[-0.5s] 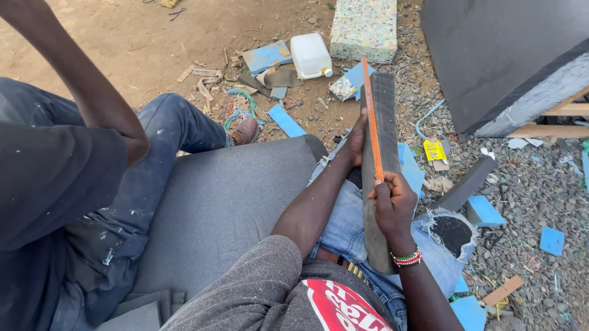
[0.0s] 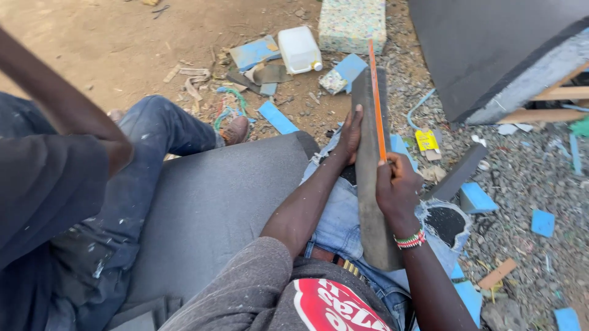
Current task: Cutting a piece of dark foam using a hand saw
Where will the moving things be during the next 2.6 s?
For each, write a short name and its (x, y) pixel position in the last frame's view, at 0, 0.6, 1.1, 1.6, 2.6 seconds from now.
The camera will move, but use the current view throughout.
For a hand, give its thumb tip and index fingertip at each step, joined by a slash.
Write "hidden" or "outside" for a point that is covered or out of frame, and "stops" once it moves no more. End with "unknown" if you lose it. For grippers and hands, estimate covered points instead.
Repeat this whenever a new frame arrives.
orange hacksaw blade: (377, 106) (373, 85) (372, 73) (375, 91) (375, 101)
left hand: (362, 103)/(363, 105) (359, 103)/(364, 106) (358, 104)/(362, 105) (360, 105)/(361, 103) (362, 89)/(374, 101)
right hand: (386, 161)/(383, 157) (376, 122)/(378, 106) (377, 105)/(376, 89) (380, 128)/(378, 113) (381, 133)/(379, 117)

